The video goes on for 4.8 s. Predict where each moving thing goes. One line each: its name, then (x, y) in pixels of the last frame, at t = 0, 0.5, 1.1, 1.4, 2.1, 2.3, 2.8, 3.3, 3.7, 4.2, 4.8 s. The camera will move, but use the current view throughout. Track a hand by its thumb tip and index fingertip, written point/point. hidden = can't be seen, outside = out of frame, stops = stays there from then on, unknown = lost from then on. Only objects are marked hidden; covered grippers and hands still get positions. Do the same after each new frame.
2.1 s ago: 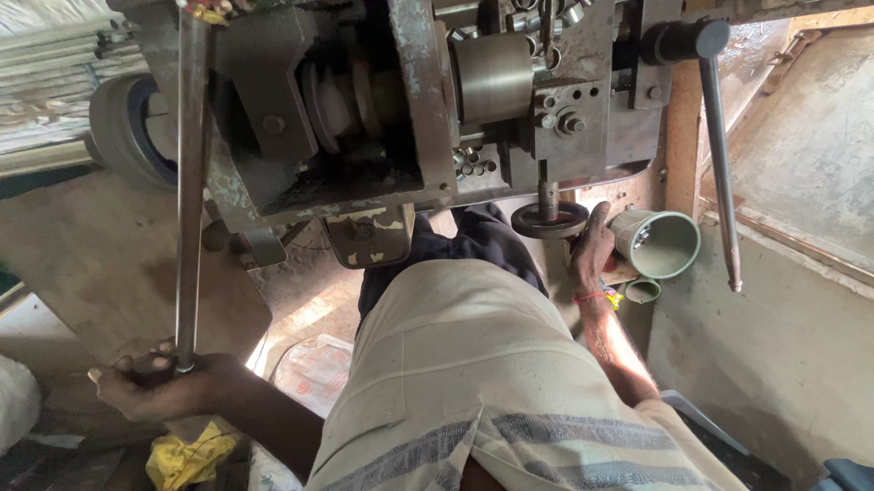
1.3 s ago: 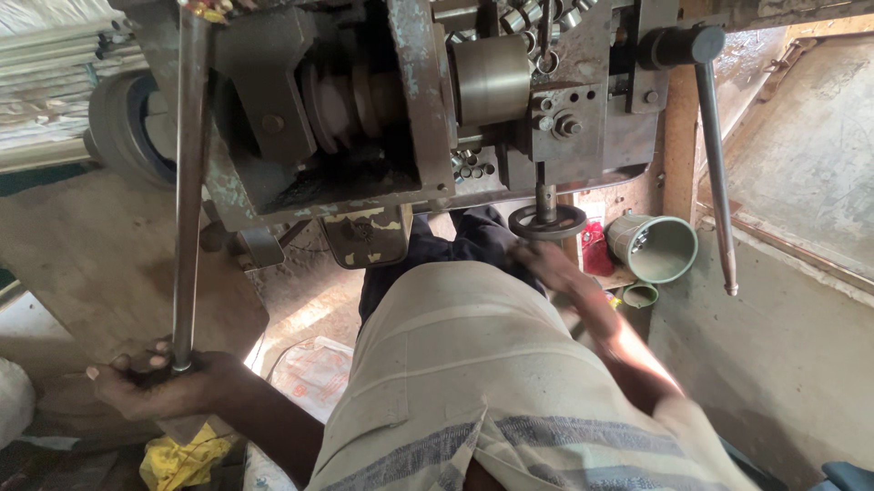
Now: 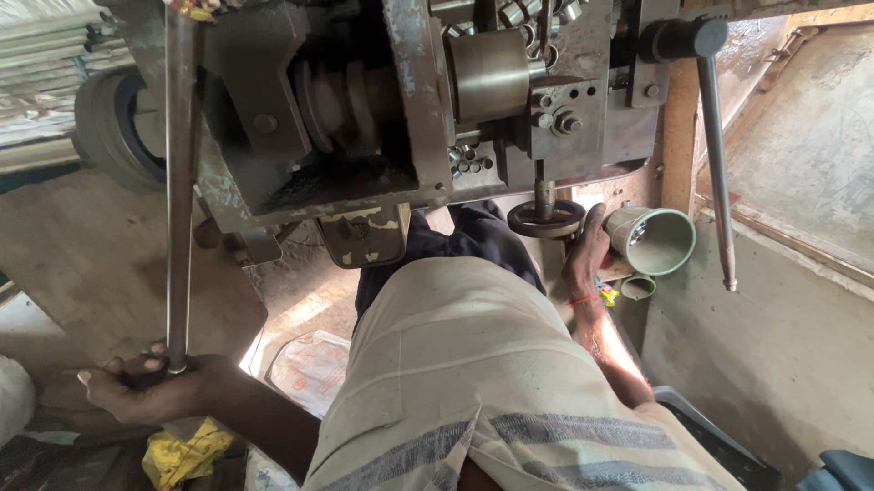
left hand: (95, 386)/(116, 360) (117, 373)/(80, 369) (155, 356)/(112, 382) (135, 364)/(95, 372) (116, 375)/(89, 369) (142, 358)/(100, 382) (92, 390)/(106, 369) (166, 354)/(126, 376) (133, 362)/(93, 370) (128, 367)/(85, 379) (133, 359)/(85, 377)
right hand: (604, 205)/(567, 214) (510, 229)/(514, 231) (540, 223)/(529, 215) (515, 244)/(504, 240) (599, 206)/(560, 206) (603, 198)/(568, 223) (533, 222)/(527, 219) (547, 226)/(533, 219) (562, 232)/(552, 224) (595, 209)/(561, 211) (506, 227)/(508, 219)

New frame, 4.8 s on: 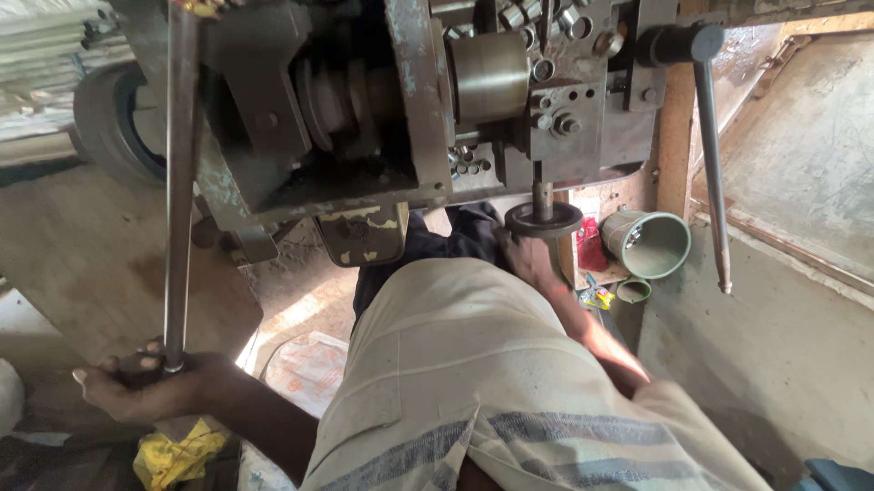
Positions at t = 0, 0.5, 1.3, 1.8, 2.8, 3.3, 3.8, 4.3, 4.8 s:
left hand: (132, 356)/(83, 374) (162, 355)/(110, 381) (91, 387)/(115, 369) (118, 369)/(88, 367) (106, 382)/(131, 356) (126, 364)/(81, 374) (81, 389)/(105, 367) (133, 370)/(93, 372) (85, 388)/(111, 367)
right hand: (506, 228)/(508, 220) (524, 224)/(519, 217) (525, 239)/(520, 248) (605, 205)/(569, 216) (549, 230)/(538, 221) (541, 219)/(537, 208) (596, 208)/(563, 209) (584, 216)/(564, 229) (553, 250)/(538, 247)

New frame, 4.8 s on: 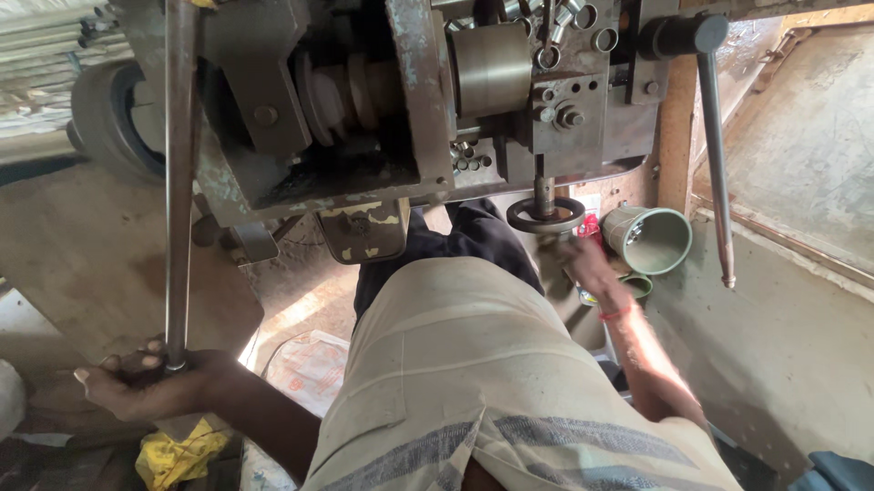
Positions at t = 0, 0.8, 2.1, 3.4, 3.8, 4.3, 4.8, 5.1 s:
left hand: (88, 386)/(113, 365) (86, 386)/(102, 359) (118, 362)/(80, 364) (122, 361)/(87, 367) (132, 359)/(90, 375) (141, 351)/(93, 376) (85, 389)/(107, 357) (143, 355)/(102, 373)
right hand: (555, 246)/(540, 243) (541, 217)/(536, 211) (567, 235)/(557, 237) (600, 205)/(566, 204) (550, 221)/(542, 221) (531, 247)/(524, 245) (516, 239)/(515, 231) (529, 218)/(522, 215)

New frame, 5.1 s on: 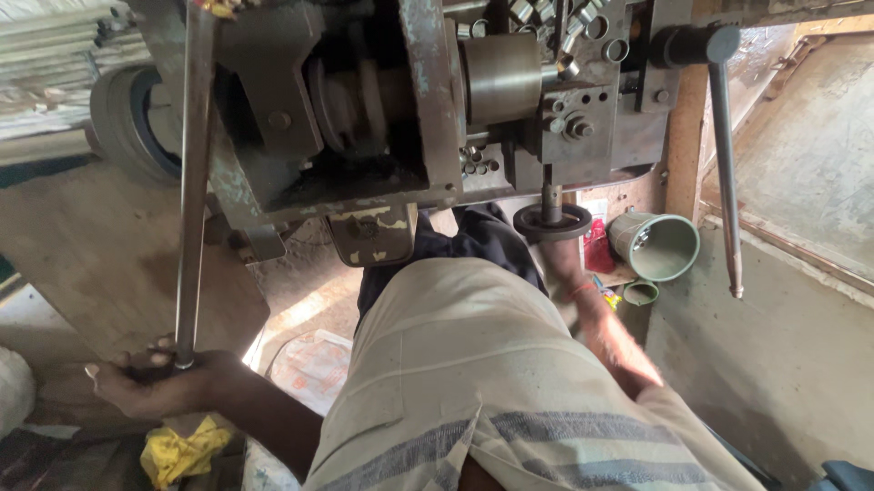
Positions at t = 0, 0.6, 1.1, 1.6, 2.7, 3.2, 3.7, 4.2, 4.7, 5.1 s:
left hand: (151, 351)/(112, 368) (119, 365)/(96, 359) (131, 362)/(97, 363) (169, 356)/(139, 355) (100, 383)/(108, 355) (147, 361)/(97, 371) (150, 352)/(108, 371) (124, 369)/(103, 360) (101, 390)/(118, 364) (125, 362)/(84, 375)
right hand: (534, 223)/(527, 220) (610, 207)/(568, 207) (513, 224)/(514, 224) (539, 231)/(530, 218) (607, 212)/(567, 213) (520, 233)/(518, 234) (521, 236)/(517, 231) (558, 239)/(545, 230) (597, 219)/(566, 215) (608, 207)/(570, 218)

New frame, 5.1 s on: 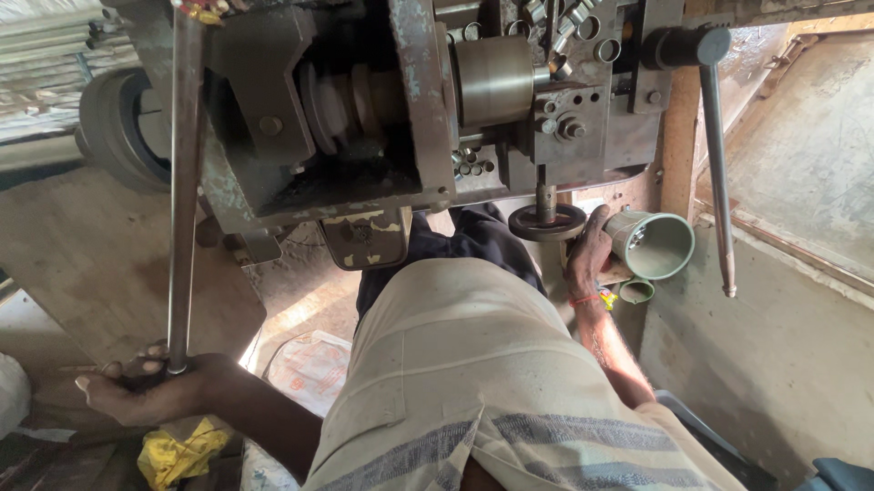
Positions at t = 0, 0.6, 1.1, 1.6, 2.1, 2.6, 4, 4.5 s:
left hand: (121, 368)/(79, 380) (111, 377)/(86, 370) (155, 351)/(105, 378) (118, 370)/(89, 363) (118, 360)/(78, 367) (129, 362)/(88, 375) (141, 354)/(85, 384) (85, 393)/(112, 370)
right hand: (606, 207)/(568, 218) (569, 234)/(559, 230) (540, 227)/(529, 221) (519, 235)/(516, 229) (610, 210)/(572, 215) (512, 232)/(510, 222) (585, 223)/(558, 223) (588, 215)/(561, 217)

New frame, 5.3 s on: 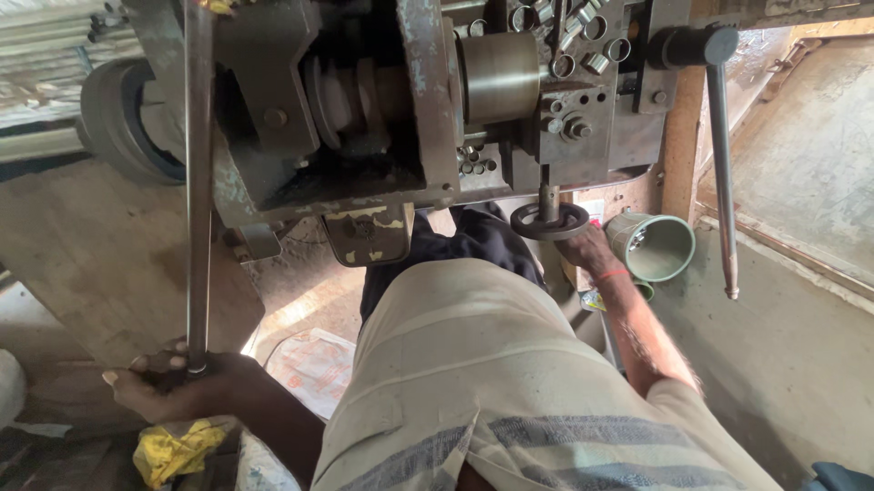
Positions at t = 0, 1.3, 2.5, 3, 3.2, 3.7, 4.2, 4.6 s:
left hand: (148, 355)/(141, 358) (133, 357)/(93, 368) (143, 347)/(87, 366) (117, 369)/(87, 366) (131, 357)/(87, 371) (129, 356)/(87, 364) (110, 386)/(101, 364) (122, 372)/(94, 363)
right hand: (545, 230)/(534, 218) (610, 208)/(574, 221) (516, 247)/(516, 235) (571, 222)/(550, 243) (605, 212)/(565, 212) (541, 231)/(534, 232) (519, 253)/(511, 241) (514, 238)/(514, 230)

